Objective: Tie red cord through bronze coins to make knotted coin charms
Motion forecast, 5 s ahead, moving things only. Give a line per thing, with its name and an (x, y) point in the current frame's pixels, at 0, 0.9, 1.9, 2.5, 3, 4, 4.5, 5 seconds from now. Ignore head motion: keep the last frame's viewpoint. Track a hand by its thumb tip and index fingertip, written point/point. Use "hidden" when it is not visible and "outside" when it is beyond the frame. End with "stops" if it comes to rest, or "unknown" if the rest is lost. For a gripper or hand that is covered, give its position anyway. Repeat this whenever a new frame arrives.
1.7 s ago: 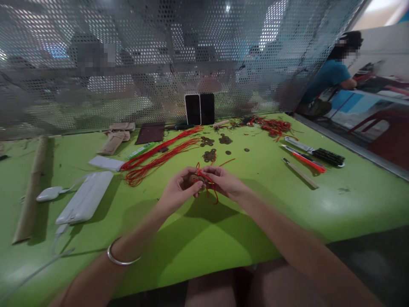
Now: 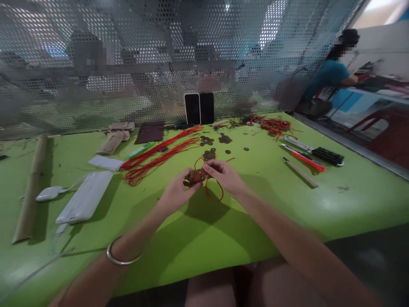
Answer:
bronze coin charm with red cord: (197, 176) (198, 175) (206, 181) (202, 177) (200, 179) (199, 178) (200, 176) (200, 181)
left hand: (203, 184)/(202, 179) (201, 179)/(202, 176) (195, 183)/(200, 179) (197, 178)/(198, 166) (201, 176)/(200, 177) (201, 178)/(199, 177) (192, 170)/(193, 165) (189, 172)/(192, 169)
right hand: (203, 167)/(202, 169) (202, 167)/(200, 171) (199, 170)/(204, 185) (202, 174)/(202, 177) (202, 176)/(201, 179) (202, 172)/(203, 174) (201, 173)/(203, 174) (200, 177)/(203, 179)

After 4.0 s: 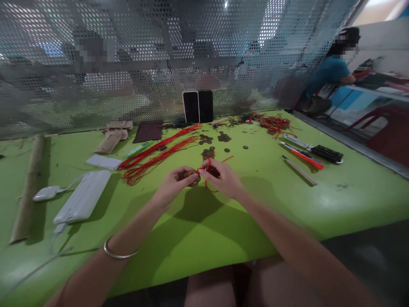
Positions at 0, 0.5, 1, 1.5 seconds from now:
left hand: (199, 177)/(197, 176) (190, 168)/(192, 164) (188, 171)/(190, 168) (196, 177)/(199, 174)
right hand: (200, 171)/(202, 173) (200, 171)/(202, 173) (199, 176)/(202, 177) (198, 181)/(202, 180)

